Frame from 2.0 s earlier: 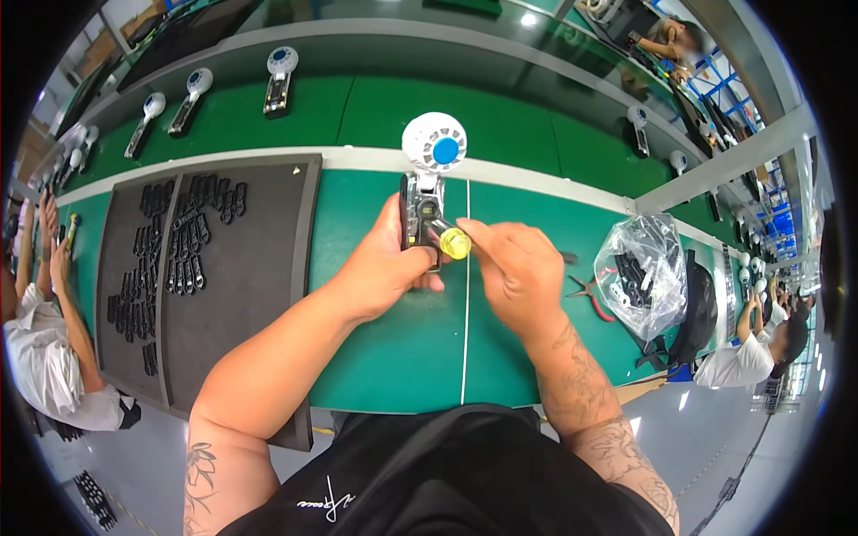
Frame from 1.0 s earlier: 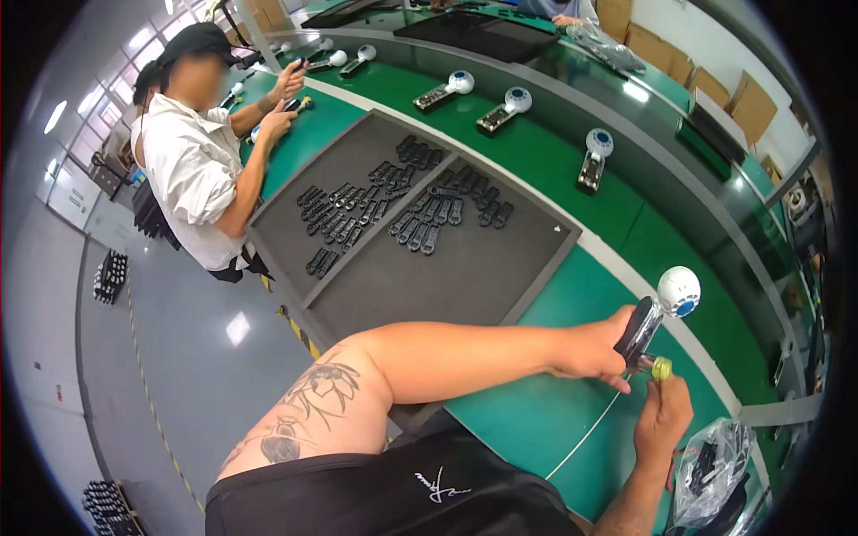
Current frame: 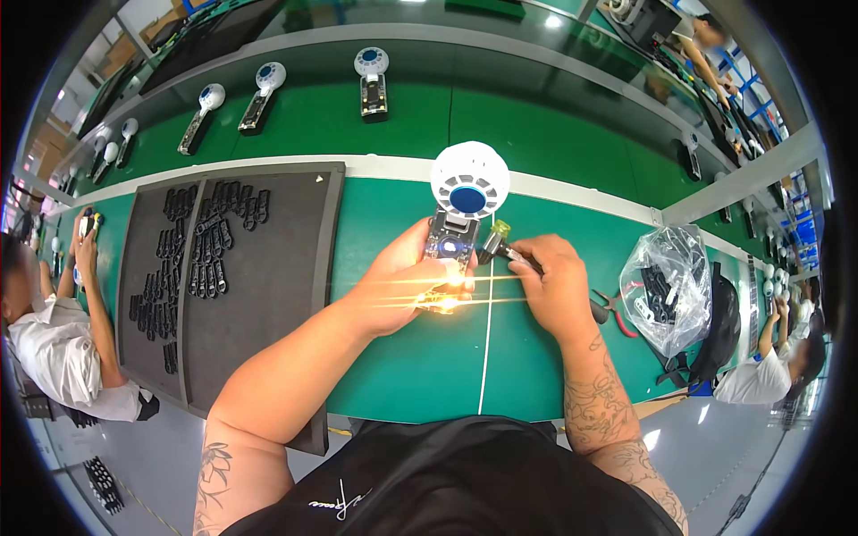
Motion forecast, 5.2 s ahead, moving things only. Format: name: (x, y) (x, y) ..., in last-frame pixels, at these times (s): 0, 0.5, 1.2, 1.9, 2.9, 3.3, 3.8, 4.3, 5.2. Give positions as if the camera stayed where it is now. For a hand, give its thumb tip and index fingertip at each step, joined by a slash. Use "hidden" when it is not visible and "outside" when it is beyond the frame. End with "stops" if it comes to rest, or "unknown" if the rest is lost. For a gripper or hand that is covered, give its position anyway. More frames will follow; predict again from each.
handheld fan with white head and black handle: (457, 228) (478, 230) (444, 221) (501, 117) (589, 121) stops
handheld fan with white head and black handle: (201, 118) (201, 118) (201, 118) (201, 118) (271, 98) (264, 147) (428, 272) (417, 229) (414, 209)
black plastic cover plate with round hole: (263, 205) (263, 205) (263, 205) (263, 205) (263, 205) (263, 205) (265, 206) (295, 190) (482, 265)
left hand: (450, 260)/(464, 232) (453, 276)/(476, 245) (452, 263)/(471, 236) (452, 229)/(484, 210) (411, 194)/(458, 203) (360, 174)/(405, 167) (464, 239)/(478, 242) (453, 232)/(468, 230) (403, 220)/(435, 230)
right hand: (523, 265)/(520, 248) (518, 263)/(518, 243) (517, 265)/(515, 242) (508, 171)/(507, 117) (260, 140)/(269, 130) (353, 156)/(343, 155) (287, 213)/(275, 210) (300, 202)/(286, 193) (489, 258)/(462, 239)

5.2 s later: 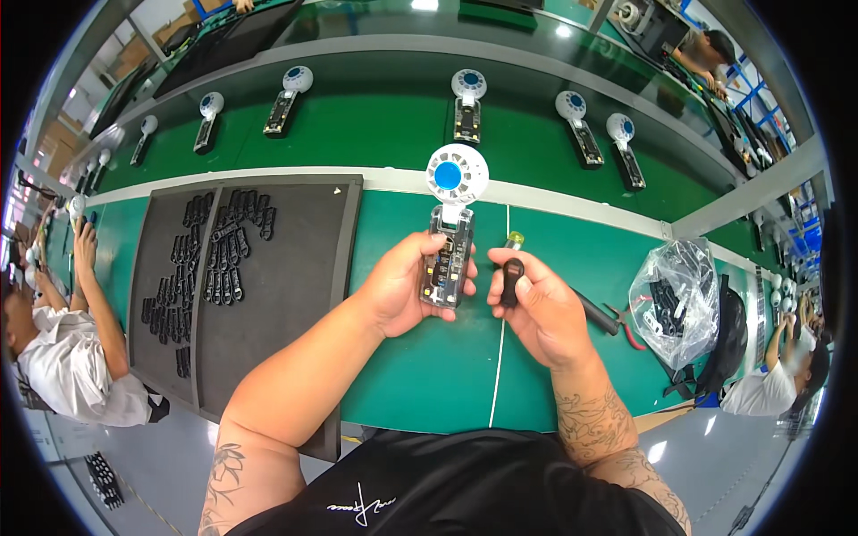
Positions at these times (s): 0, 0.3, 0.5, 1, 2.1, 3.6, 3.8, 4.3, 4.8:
small mallet with yellow tip and black grip: (563, 285) (563, 285) (563, 285) (563, 285) (601, 266) (525, 281) stops
black plastic cover plate with round hole: (511, 283) (500, 290) (500, 286) (496, 283) (460, 244) (444, 254) (446, 256) (447, 261) (442, 267)
left hand: (436, 236)/(465, 247) (430, 239)/(461, 254) (428, 244)/(461, 259) (451, 271)/(465, 237) (460, 284)/(465, 225) (444, 251)/(461, 234) (441, 252)/(461, 233) (440, 260)/(464, 237) (438, 263)/(470, 242)
right hand: (520, 277)/(493, 256) (502, 294)/(494, 264) (499, 296)/(495, 263) (501, 291)/(504, 257) (565, 283)/(572, 252) (516, 281)/(507, 255) (512, 280)/(502, 255) stops

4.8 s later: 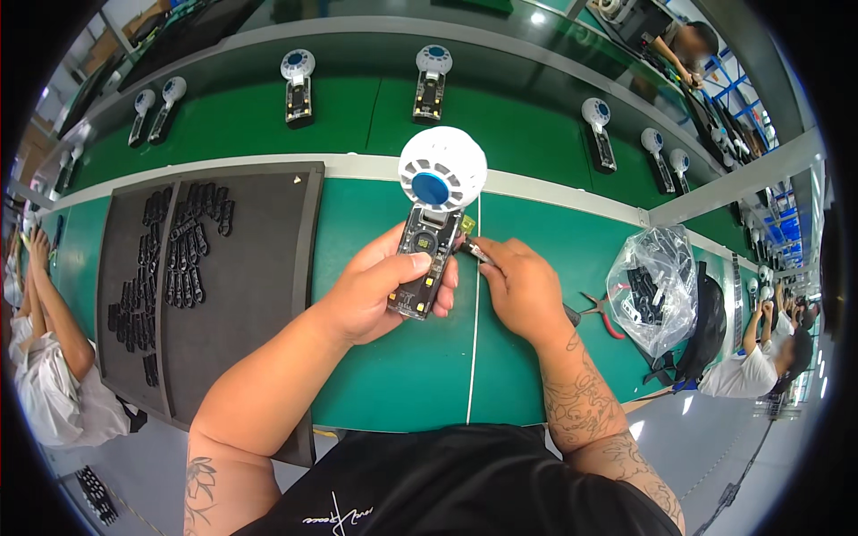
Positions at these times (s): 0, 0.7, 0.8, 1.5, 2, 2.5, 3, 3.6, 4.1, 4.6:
handheld fan with white head and black handle: (432, 224) (447, 211) (447, 214) (413, 201) (469, 81) stops
small mallet with yellow tip and black grip: (504, 272) (518, 259) (519, 259) (509, 245) stops
black plastic cover plate with round hole: (421, 260) (448, 233) (447, 237) hidden hidden hidden hidden hidden hidden hidden
left hand: (420, 259)/(454, 233) (443, 270)/(461, 212) (444, 269)/(462, 211) (424, 234)/(447, 196) (428, 243)/(455, 231) (419, 250)/(432, 253) (452, 280)/(460, 253) (442, 299)/(444, 270) (432, 303)/(432, 270) (428, 300)/(431, 271)
right hand: (489, 268)/(479, 243) (500, 259)/(496, 234) (499, 255)/(495, 231) (420, 258)/(426, 190) (458, 188)/(451, 161) (464, 287)/(454, 278) (493, 322)/(479, 320) (463, 305)/(455, 280) (454, 306)/(454, 288) (445, 304)/(454, 280)

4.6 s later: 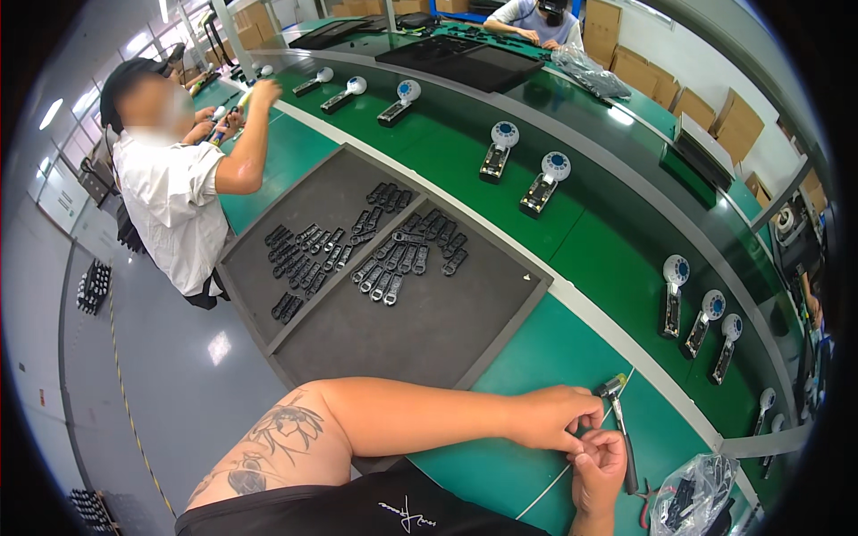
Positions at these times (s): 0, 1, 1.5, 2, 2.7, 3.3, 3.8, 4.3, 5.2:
left hand: (569, 447)/(586, 427) (576, 456)/(593, 436) (572, 439)/(588, 421) (566, 438)/(582, 420) (556, 431)/(572, 413) (559, 422)/(575, 405) (551, 415)/(567, 398) (544, 411)/(559, 392) (535, 401)/(550, 383)
right hand: (579, 457)/(595, 444) (584, 464)/(598, 450) (580, 448)/(593, 433) (570, 445)/(582, 430) (560, 439)/(570, 426) (562, 430)/(571, 416) (556, 427)/(567, 418) (549, 418)/(569, 409) (544, 414)/(561, 395)

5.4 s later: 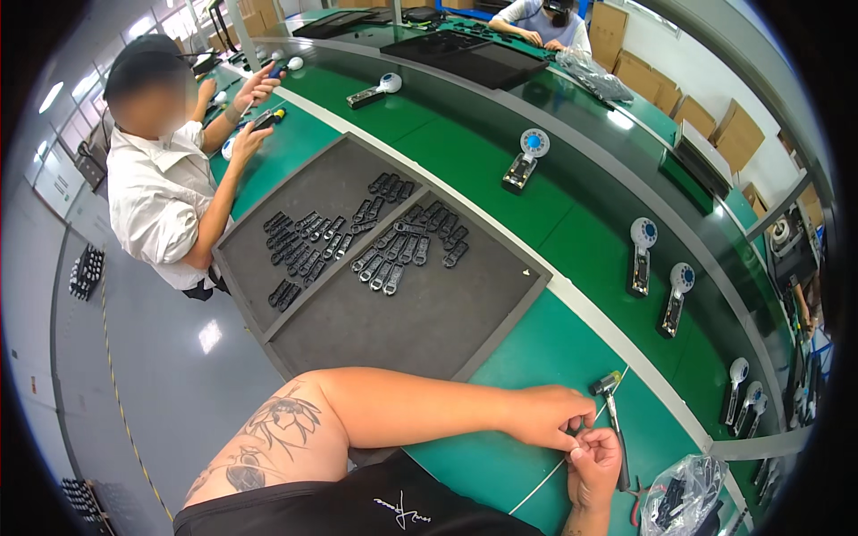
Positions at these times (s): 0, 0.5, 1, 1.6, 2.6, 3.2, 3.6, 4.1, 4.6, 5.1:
handheld fan with white head and black handle: (374, 91) (374, 91) (374, 91) (374, 91) (374, 91) (374, 91) (299, 79) (258, 50) (211, 137) (222, 251)
left hand: (566, 442)/(580, 424) (560, 436)/(577, 421) (503, 308)/(517, 292) (358, 124)/(350, 108) (378, 119)/(365, 95) (372, 113)/(360, 92) (366, 111)/(361, 102) (356, 95)/(348, 83) (318, 164)/(322, 152) (324, 194)/(317, 171)
right hand: (572, 454)/(587, 438) (571, 441)/(580, 434) (551, 424)/(545, 434) (482, 424)/(482, 440) (524, 426)/(519, 445) (522, 409)/(516, 428) (522, 401)/(513, 423) (522, 377)/(510, 398) (500, 375)/(496, 393) (486, 374)/(483, 394)

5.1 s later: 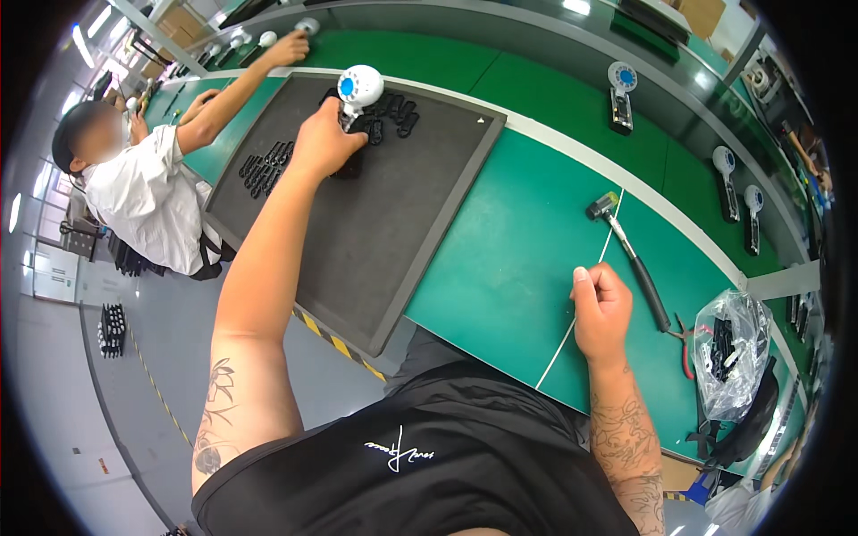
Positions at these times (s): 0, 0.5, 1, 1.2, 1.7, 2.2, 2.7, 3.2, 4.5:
handheld fan with white head and black handle: (351, 113) (344, 98) (349, 89) (398, 96) (588, 290) (549, 139) (556, 143) (576, 158) (566, 146)
small mallet with yellow tip and black grip: (635, 263) (635, 263) (635, 263) (635, 263) (635, 263) (635, 263) (635, 263) (635, 263) (592, 204)
black plastic cover plate with round hole: hidden hidden hidden hidden (566, 295) (583, 267) (588, 226) (566, 190) (560, 176)
left hand: (352, 139)/(336, 119) (337, 127)/(333, 103) (339, 115)/(339, 94) (386, 122)/(394, 93) (546, 276)/(579, 254) (562, 177)/(570, 147) (555, 184)/(558, 155) (555, 214)/(565, 156) (550, 197)/(563, 151)
right hand: (578, 278)/(579, 299) (578, 270)/(580, 292) (584, 269)/(583, 288) (583, 264)/(573, 268) (615, 273)/(587, 260) (592, 268)/(590, 238) (595, 232)/(605, 202) (560, 205)/(574, 185) (600, 215)/(594, 195)

